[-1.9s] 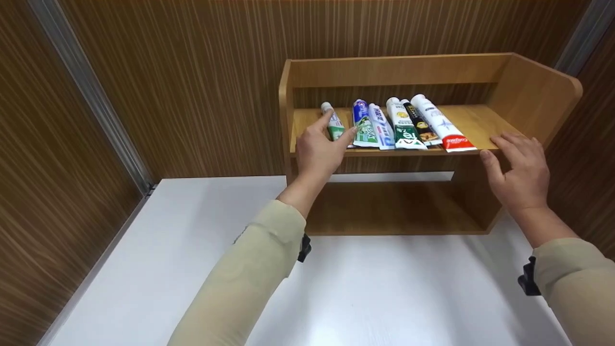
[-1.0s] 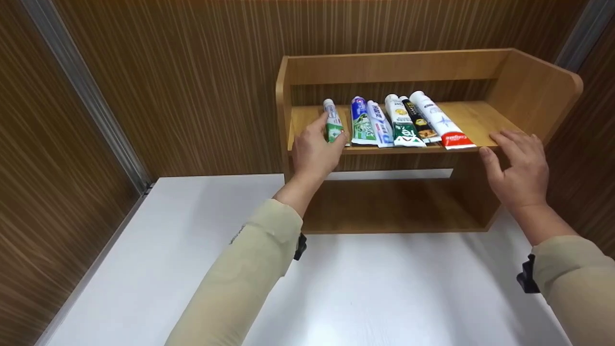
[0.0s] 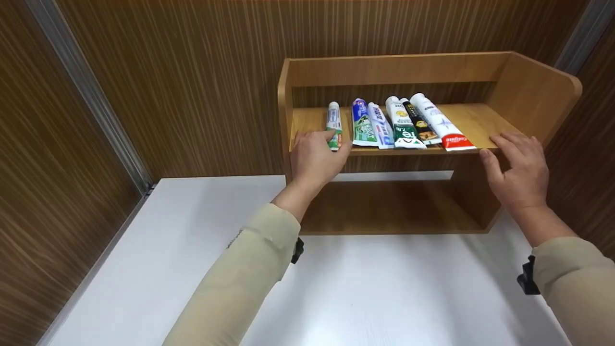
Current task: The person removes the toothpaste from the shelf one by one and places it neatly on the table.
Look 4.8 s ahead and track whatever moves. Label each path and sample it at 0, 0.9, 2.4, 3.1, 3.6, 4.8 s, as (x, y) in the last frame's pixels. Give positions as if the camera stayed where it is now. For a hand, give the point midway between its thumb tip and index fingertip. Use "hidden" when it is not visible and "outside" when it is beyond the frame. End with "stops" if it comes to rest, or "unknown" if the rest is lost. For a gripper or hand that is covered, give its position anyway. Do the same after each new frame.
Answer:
green and silver toothpaste tube: (333, 126) (335, 126) (334, 128) (332, 132) (328, 136) (315, 153)
left hand: (349, 136) (342, 128) (340, 135) (339, 138) (336, 141) (317, 154)

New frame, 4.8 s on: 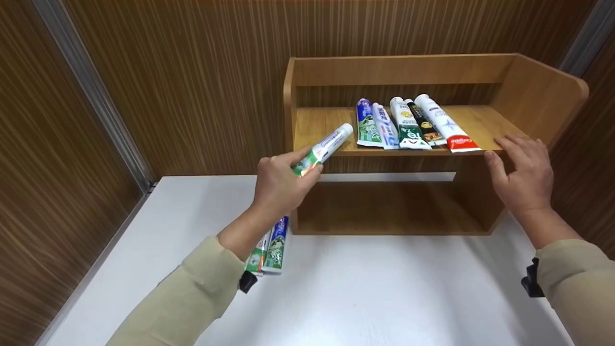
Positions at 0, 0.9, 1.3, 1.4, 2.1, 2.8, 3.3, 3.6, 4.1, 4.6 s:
green and silver toothpaste tube: (320, 153) (278, 182) (263, 194) (256, 196) (235, 208) (232, 220) (233, 225) (234, 229) (234, 233) (238, 238)
left hand: (322, 153) (285, 185) (269, 198) (263, 201) (239, 212) (236, 222) (236, 228) (238, 231) (240, 234) (244, 238)

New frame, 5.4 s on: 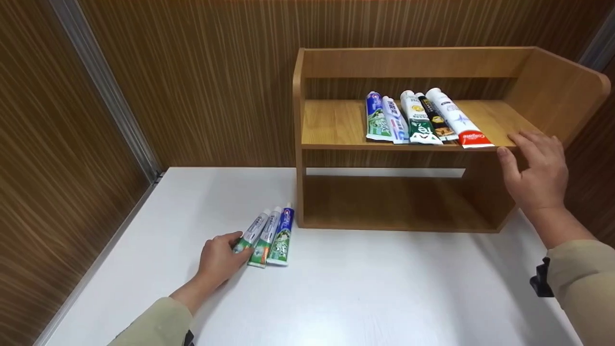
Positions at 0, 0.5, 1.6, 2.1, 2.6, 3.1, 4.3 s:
green and silver toothpaste tube: (250, 235) (251, 237) (250, 240) (252, 248) stops
left hand: (253, 240) (253, 244) (255, 240) (263, 220) (287, 206) (336, 174) (395, 105)

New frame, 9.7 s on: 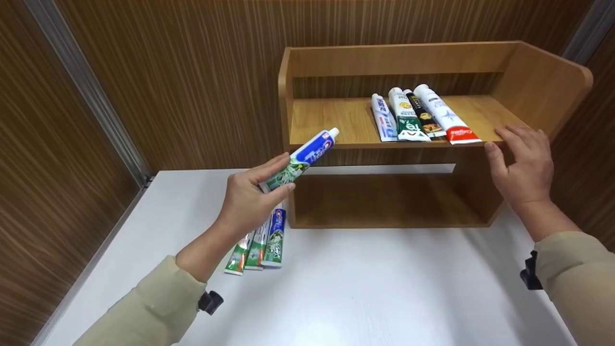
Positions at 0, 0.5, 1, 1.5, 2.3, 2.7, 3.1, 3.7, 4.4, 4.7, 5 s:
blue and green Crest toothpaste tube: (298, 163) (282, 175) (269, 182) (252, 191) (221, 193) (213, 197) (214, 202) (214, 214) (221, 228) (224, 234) (225, 235)
left hand: (297, 167) (279, 182) (265, 190) (248, 197) (222, 200) (214, 200) (216, 206) (218, 215) (223, 231) (226, 235) (228, 237)

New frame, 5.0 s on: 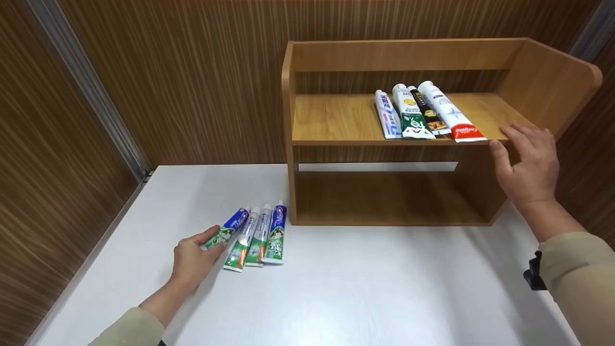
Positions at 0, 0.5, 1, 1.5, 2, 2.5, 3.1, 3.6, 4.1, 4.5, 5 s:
left hand: (228, 233) (229, 238) (233, 241) (237, 242) (235, 242) (234, 241) (236, 229) (252, 215) (277, 199) (308, 182) (354, 144)

